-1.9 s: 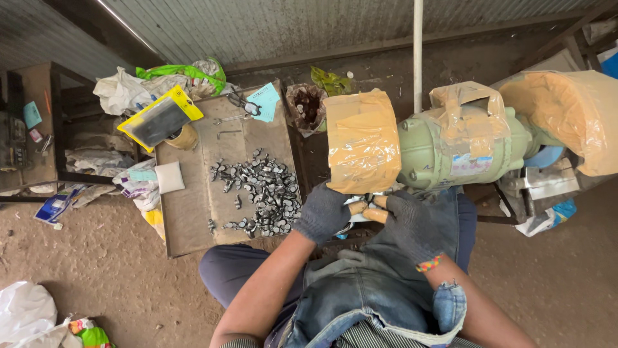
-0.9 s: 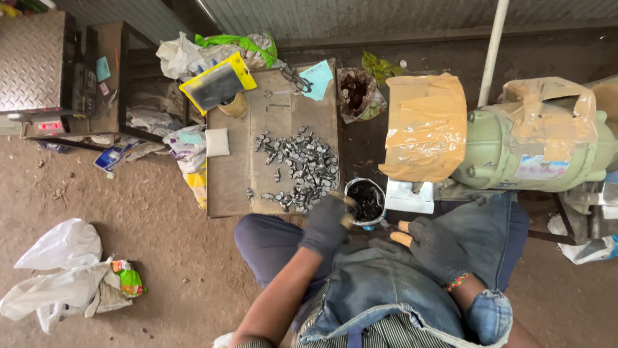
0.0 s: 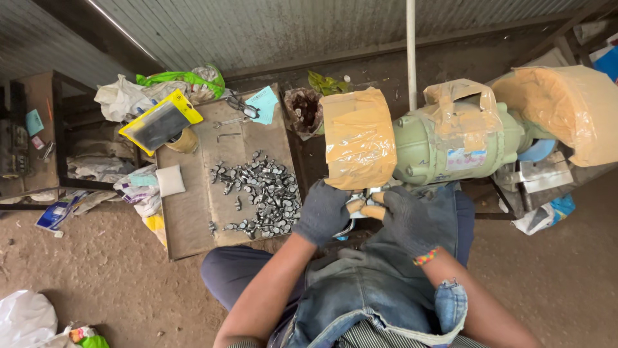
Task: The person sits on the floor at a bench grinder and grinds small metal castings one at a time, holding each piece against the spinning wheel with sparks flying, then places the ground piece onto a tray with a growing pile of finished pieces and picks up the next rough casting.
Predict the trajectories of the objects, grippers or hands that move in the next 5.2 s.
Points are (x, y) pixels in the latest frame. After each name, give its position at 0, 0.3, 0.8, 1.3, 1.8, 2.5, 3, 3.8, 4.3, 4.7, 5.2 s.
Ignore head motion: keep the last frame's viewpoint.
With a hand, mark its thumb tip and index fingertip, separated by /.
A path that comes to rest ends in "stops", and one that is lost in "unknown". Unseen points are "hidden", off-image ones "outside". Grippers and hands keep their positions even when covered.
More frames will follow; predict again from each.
small metal casting: (369, 201) (365, 202) (353, 232) hidden hidden hidden hidden hidden hidden hidden hidden
small metal casting: hidden hidden hidden (301, 217) (368, 202) (368, 203) (364, 201) hidden hidden hidden hidden
left hand: (356, 202)/(355, 190) (349, 204)/(353, 191) (337, 247)/(337, 240) (307, 220)/(307, 202) (352, 205)/(354, 190) (358, 204)/(357, 191) (353, 209)/(353, 197) (288, 220)/(282, 214) (355, 204)/(351, 190) (350, 202)/(352, 189) (298, 236)/(295, 219)
right hand: (367, 210)/(377, 198) (372, 205)/(367, 193) (364, 246)/(368, 234) (352, 244)/(350, 233) (370, 214)/(372, 199) (367, 212)/(375, 200) (369, 211)/(371, 199) (354, 253)/(352, 229) (368, 215)/(375, 201) (364, 207)/(367, 195) (362, 249)/(367, 238)

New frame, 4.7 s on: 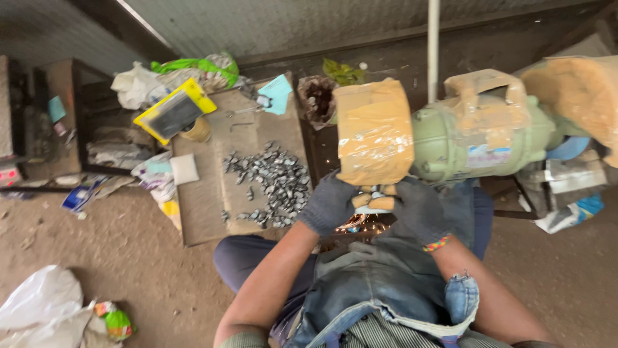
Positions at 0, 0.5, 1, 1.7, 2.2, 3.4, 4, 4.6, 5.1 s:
small metal casting: hidden hidden hidden (379, 197) (381, 230) hidden hidden hidden hidden
left hand: (362, 196)/(365, 183) (308, 228)/(306, 211) (301, 219)/(296, 197) (360, 199)/(365, 190) (364, 239)/(372, 224) (370, 195)/(370, 184) (370, 213)/(370, 201) (286, 220)/(290, 206) (367, 214)/(357, 192)
right hand: (377, 202)/(380, 189) (373, 244)/(379, 233) (362, 249)/(365, 224) (381, 209)/(382, 193) (386, 239)/(389, 221) (378, 221)/(379, 199) (382, 215)/(390, 202) (369, 246)/(375, 234) (381, 220)/(383, 203)

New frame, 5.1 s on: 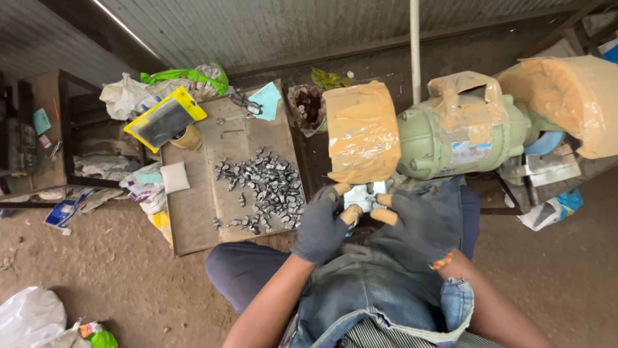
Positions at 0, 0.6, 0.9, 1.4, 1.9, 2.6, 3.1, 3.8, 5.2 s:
small metal casting: (375, 204) (368, 196) (372, 235) hidden hidden hidden hidden hidden hidden
small metal casting: hidden hidden hidden hidden hidden (344, 215) (373, 202) (370, 199) hidden
left hand: (359, 214)/(348, 193) (358, 201)/(359, 188) (359, 248)/(361, 230) (296, 213)/(284, 209) (298, 215)/(279, 203) (355, 243)/(348, 227) (359, 211)/(350, 194) (352, 203)/(356, 187) (352, 217)/(351, 207)
right hand: (373, 219)/(374, 202) (374, 202)/(371, 189) (374, 242)/(379, 227) (360, 243)/(366, 231) (359, 247)/(365, 235) (348, 234)/(337, 221) (371, 216)/(379, 198) (380, 201)/(376, 188) (365, 250)/(365, 226)

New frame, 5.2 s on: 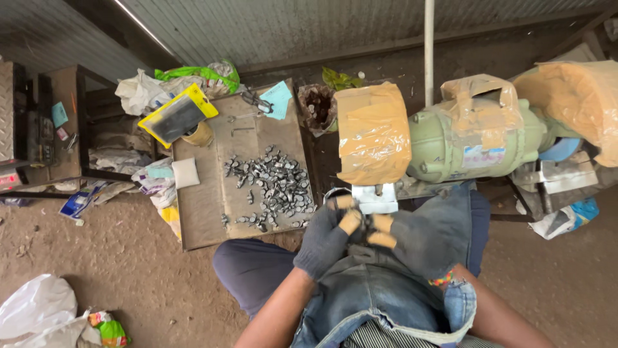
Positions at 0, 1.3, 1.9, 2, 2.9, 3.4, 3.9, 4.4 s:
small metal casting: hidden hidden (382, 202) (380, 200) (363, 233) hidden hidden hidden
small metal casting: hidden hidden hidden hidden hidden (315, 215) (379, 200) (376, 199)
left hand: (359, 218)/(359, 208) (302, 224)/(306, 211) (367, 209)/(360, 193) (367, 203)/(357, 188) (348, 245)/(350, 233) (325, 213)/(320, 200) (368, 202)/(363, 186) (362, 202)/(364, 191)
right hand: (372, 251)/(372, 228) (368, 246)/(373, 234) (382, 215)/(389, 201) (379, 210)/(388, 197) (378, 244)/(382, 235) (360, 248)/(365, 229) (379, 210)/(385, 198) (389, 200)/(382, 188)

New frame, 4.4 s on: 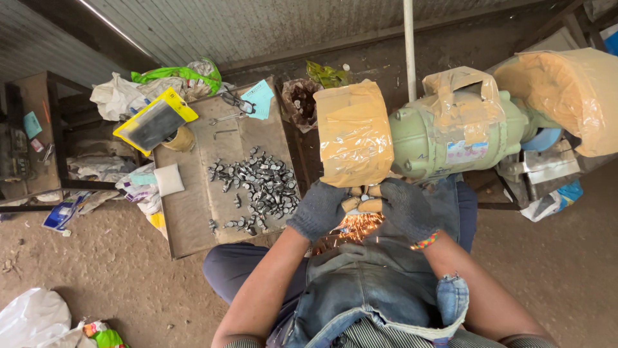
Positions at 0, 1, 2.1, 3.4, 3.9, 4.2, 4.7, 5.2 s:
small metal casting: hidden (316, 217) (364, 195) hidden hidden hidden hidden hidden
small metal casting: hidden hidden hidden (366, 199) (365, 198) (370, 213) hidden hidden
left hand: (349, 200)/(352, 190) (316, 212)/(315, 207) (352, 204)/(354, 192) (351, 198)/(342, 177) (351, 200)/(354, 189) (359, 226)/(357, 210) (251, 214)/(249, 200) (275, 218)/(268, 207)
right hand: (376, 197)/(369, 186) (352, 245)/(356, 227) (365, 205)/(371, 192) (367, 212)/(375, 197) (373, 205)/(371, 189) (373, 226)/(379, 210) (358, 246)/(362, 233) (360, 246)/(364, 231)

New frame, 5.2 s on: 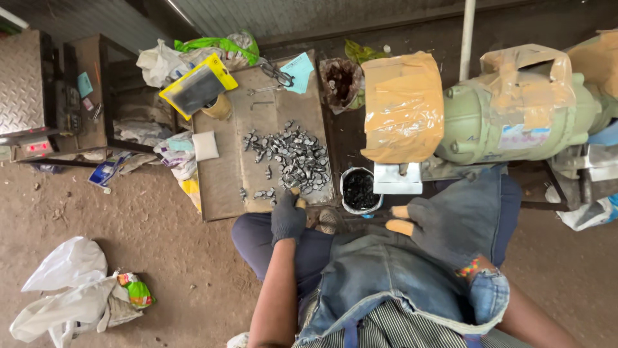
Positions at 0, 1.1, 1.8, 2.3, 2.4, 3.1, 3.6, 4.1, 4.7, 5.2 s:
small metal casting: hidden (389, 207) (401, 180) (402, 179) (401, 180) hidden hidden hidden hidden hidden
small metal casting: hidden hidden hidden hidden hidden hidden hidden (385, 196) (403, 184) (397, 179)
left hand: (305, 192)/(298, 180) (382, 208)/(378, 190) (395, 190)/(390, 166) (387, 178)/(392, 167) (386, 182)/(391, 170) (322, 202)/(314, 180) (289, 190)/(282, 177) (381, 210)/(382, 178) (389, 186)/(380, 170) (383, 182)/(386, 166)
right hand: (389, 226)/(395, 213) (390, 231)/(394, 197) (408, 193)/(411, 178) (402, 189)/(410, 176) (402, 191)/(408, 176) (397, 223)/(402, 212) (389, 228)/(396, 216) (393, 218)/(392, 203) (403, 195)/(410, 182) (406, 182)/(407, 171)

